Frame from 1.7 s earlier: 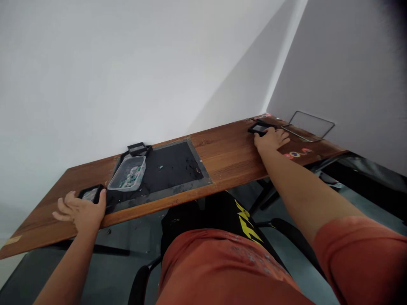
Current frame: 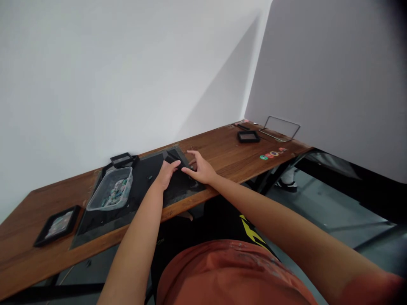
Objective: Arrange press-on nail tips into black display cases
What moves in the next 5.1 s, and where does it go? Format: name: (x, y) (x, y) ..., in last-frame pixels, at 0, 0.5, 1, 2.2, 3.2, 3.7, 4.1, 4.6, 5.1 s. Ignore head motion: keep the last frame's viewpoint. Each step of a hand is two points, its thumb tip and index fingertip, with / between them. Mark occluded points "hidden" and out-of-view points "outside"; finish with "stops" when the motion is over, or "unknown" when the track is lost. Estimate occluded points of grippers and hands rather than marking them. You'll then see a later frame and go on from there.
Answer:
black hinged display case: (176, 159) (177, 161) (176, 162) (178, 162) (173, 160) (177, 161) (184, 164) (186, 169) (187, 167)
left hand: (177, 157)/(179, 155) (178, 160)/(181, 158) (164, 150)/(184, 162) (175, 156)/(180, 157) (172, 154)/(171, 150) (192, 169)/(168, 148) (197, 178)/(172, 148) (178, 160)/(188, 158) (191, 176)/(191, 159)
right hand: (181, 170)/(185, 153) (182, 165)/(179, 160) (182, 178)/(182, 151) (183, 176)/(181, 161) (182, 172)/(179, 164) (188, 163)/(181, 157) (187, 180)/(184, 159) (183, 186)/(188, 154) (182, 187)/(189, 150)

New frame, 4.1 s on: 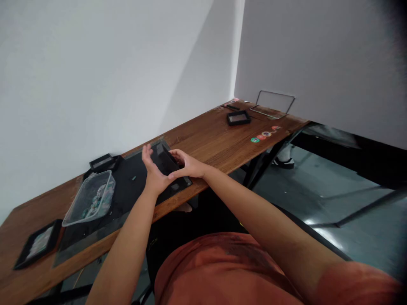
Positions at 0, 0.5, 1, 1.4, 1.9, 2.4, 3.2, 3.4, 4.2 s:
black hinged display case: (165, 161) (168, 166) (169, 163) (167, 163) (168, 164) (171, 160) (175, 159) (176, 158) (181, 160)
left hand: (181, 174)/(150, 144) (155, 158)/(169, 154) (172, 174)/(172, 154) (167, 163)/(170, 156) (169, 163)/(172, 157) (163, 160)/(170, 158) (167, 161)/(169, 157) stops
right hand: (168, 179)/(165, 155) (166, 185)/(168, 149) (166, 186)/(169, 144) (168, 177)/(166, 151) (173, 180)/(166, 158) (177, 156)/(168, 156) (180, 143)/(174, 151) (174, 150)/(179, 153) (176, 154)/(176, 150)

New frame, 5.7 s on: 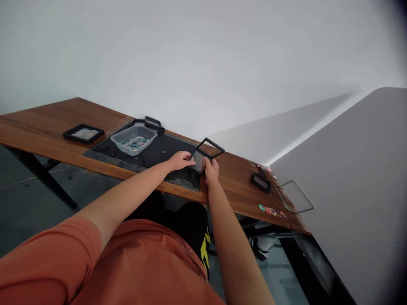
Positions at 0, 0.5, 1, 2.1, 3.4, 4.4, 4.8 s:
black hinged display case: (204, 156) (205, 154) (200, 157) (192, 155) (186, 155) stops
light green nail tip: (164, 152) (164, 152) hidden hidden (176, 156) (178, 152) (178, 152)
right hand: (202, 156)/(202, 154) (205, 155)/(208, 154) (204, 156)/(208, 156) (195, 150)/(196, 151) (191, 157)/(191, 158) stops

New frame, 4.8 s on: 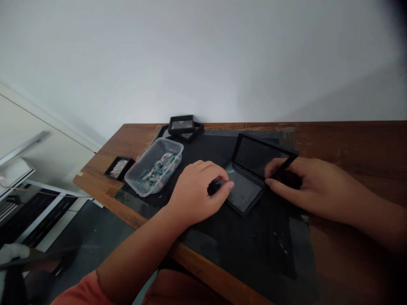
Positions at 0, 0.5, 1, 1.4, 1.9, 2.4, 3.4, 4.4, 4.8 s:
dark green nail tip: hidden hidden hidden hidden (172, 157) (243, 186) (251, 189) (249, 186) (248, 185)
left hand: (229, 182)/(227, 187) (152, 166)/(160, 160) (163, 166)/(159, 162) (158, 159)/(160, 160) (170, 150)/(173, 156) (249, 181)/(243, 185) (254, 194)/(249, 190) (237, 187)/(233, 180) (240, 191)/(236, 192)
right hand: (267, 178)/(268, 178) (267, 177)/(267, 178) (267, 176)/(265, 176) (268, 176)/(265, 176) (269, 177)/(264, 175) (271, 170)/(266, 162) (261, 188)/(255, 188) (256, 190)/(266, 205) (255, 190)/(267, 203)

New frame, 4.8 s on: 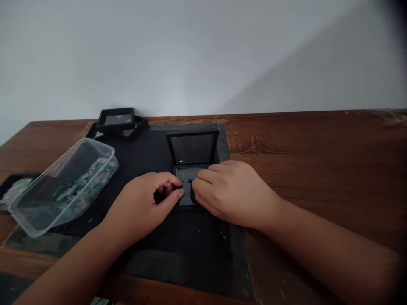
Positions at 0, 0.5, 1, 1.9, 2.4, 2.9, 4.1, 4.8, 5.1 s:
left hand: (183, 190)/(181, 190) (181, 188)/(181, 182) (181, 188)/(183, 181) (182, 188)/(186, 189) (182, 189)/(181, 186) (182, 190)/(182, 186) (184, 189)/(188, 175) (187, 185)/(185, 179) (186, 184)/(182, 179)
right hand: (196, 184)/(207, 195) (198, 183)/(192, 181) (195, 181)/(195, 184) (196, 183)/(191, 178) (197, 181)/(193, 174) (200, 181)/(196, 176) (199, 181)/(192, 176) stops

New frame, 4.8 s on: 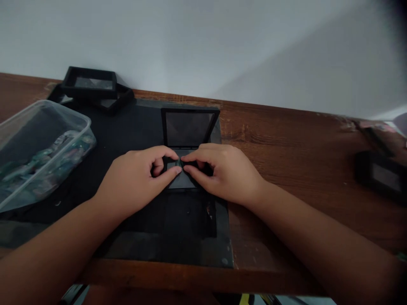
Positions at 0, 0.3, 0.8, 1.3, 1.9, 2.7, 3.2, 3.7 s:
dark green nail tip: (182, 164) (180, 163) (180, 162) (180, 162) (180, 162) (180, 162) (180, 162) (188, 157)
teal patterned nail tip: hidden hidden hidden hidden (71, 127) (183, 164) (186, 186) (186, 186)
teal glossy nail tip: hidden hidden hidden hidden (71, 114) (184, 162) (146, 135) (157, 148)
left hand: (177, 168)/(175, 162) (176, 167)/(172, 162) (33, 123)/(38, 127) (77, 154)/(71, 152) (77, 139)/(77, 137) (186, 170)/(183, 173) (151, 136)/(147, 153) (159, 150)/(154, 168)
right hand: (188, 166)/(181, 163) (186, 165)/(180, 161) (184, 159)/(179, 159) (185, 163)/(180, 160) (190, 156)/(186, 162) (189, 167)/(177, 158) (204, 150)/(193, 149) (195, 158)/(190, 160)

